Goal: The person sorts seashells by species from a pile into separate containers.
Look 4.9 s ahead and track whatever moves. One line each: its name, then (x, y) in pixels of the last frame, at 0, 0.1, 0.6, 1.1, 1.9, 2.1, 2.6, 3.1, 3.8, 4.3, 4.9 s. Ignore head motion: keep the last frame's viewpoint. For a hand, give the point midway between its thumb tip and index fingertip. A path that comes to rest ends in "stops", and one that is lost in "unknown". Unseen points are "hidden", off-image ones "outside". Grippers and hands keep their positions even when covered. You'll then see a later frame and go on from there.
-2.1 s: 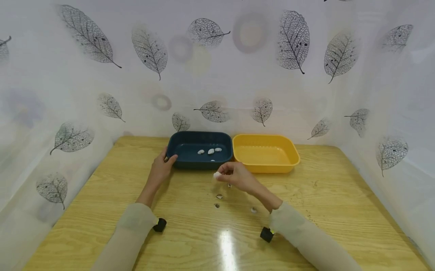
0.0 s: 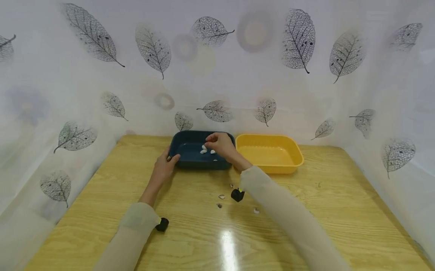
large white seashell: (204, 147) (204, 156) stops
small gray seashell: hidden hidden hidden (269, 206) (269, 206) (269, 206) (269, 206) (268, 204) (268, 205) (271, 204) (274, 192)
right hand: (204, 143) (206, 142) (221, 149) (241, 173) (266, 194) (268, 199) (267, 204) (267, 207) (267, 209) (270, 207) (272, 194)

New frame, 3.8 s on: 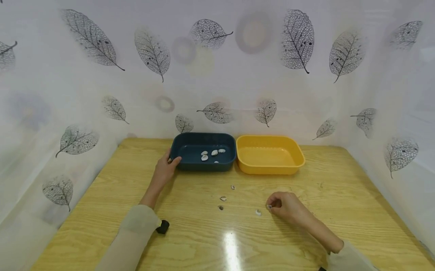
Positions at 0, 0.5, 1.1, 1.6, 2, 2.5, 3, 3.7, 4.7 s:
small gray seashell: (270, 206) (273, 205) (275, 194) (274, 182) (275, 175) (275, 167) (275, 159) (273, 147) (242, 152)
right hand: (269, 210) (271, 208) (274, 196) (274, 184) (274, 177) (274, 170) (274, 160) (271, 148) (272, 145)

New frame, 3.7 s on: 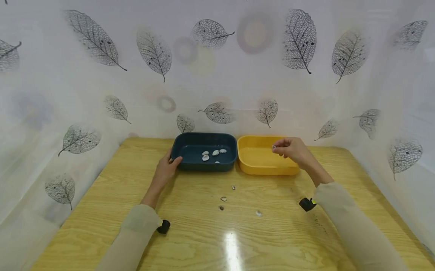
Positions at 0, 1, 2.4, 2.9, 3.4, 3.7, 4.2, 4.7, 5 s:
small gray seashell: (274, 148) (243, 152) stops
right hand: (272, 149) (273, 145) (263, 198) (260, 208) (257, 212) stops

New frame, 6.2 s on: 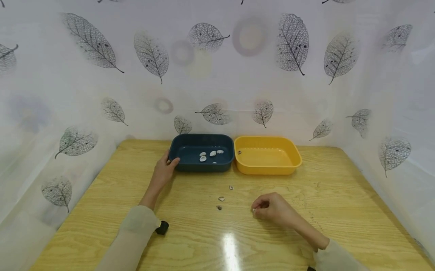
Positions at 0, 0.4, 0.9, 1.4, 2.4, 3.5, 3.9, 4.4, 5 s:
small white seashell: (254, 210) (254, 198) (258, 175) (262, 154) (262, 141) (242, 153) stops
right hand: (253, 213) (253, 199) (258, 177) (262, 154) (262, 141) (259, 144) (251, 155) (242, 173) (237, 186)

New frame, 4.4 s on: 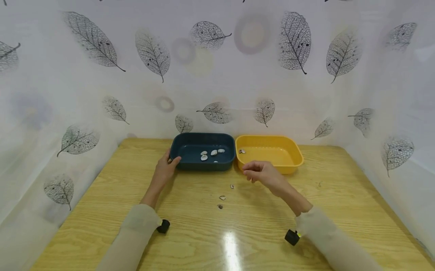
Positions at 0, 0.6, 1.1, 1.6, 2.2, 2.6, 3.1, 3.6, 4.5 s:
right hand: (243, 172) (238, 185) (237, 186) (235, 187) (233, 189) (231, 188) (233, 189) stops

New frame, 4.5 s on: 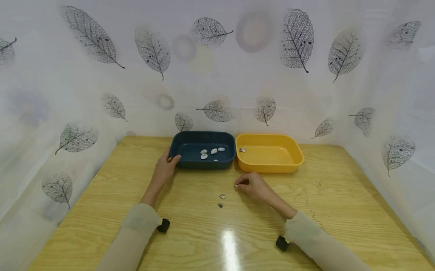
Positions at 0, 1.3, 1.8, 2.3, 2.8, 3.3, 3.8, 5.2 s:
small speckled seashell: (237, 186) (247, 169) (252, 162) (259, 148) (254, 155) stops
right hand: (236, 187) (247, 170) (252, 164) (259, 149) (263, 143) (254, 151) (235, 182) (222, 198)

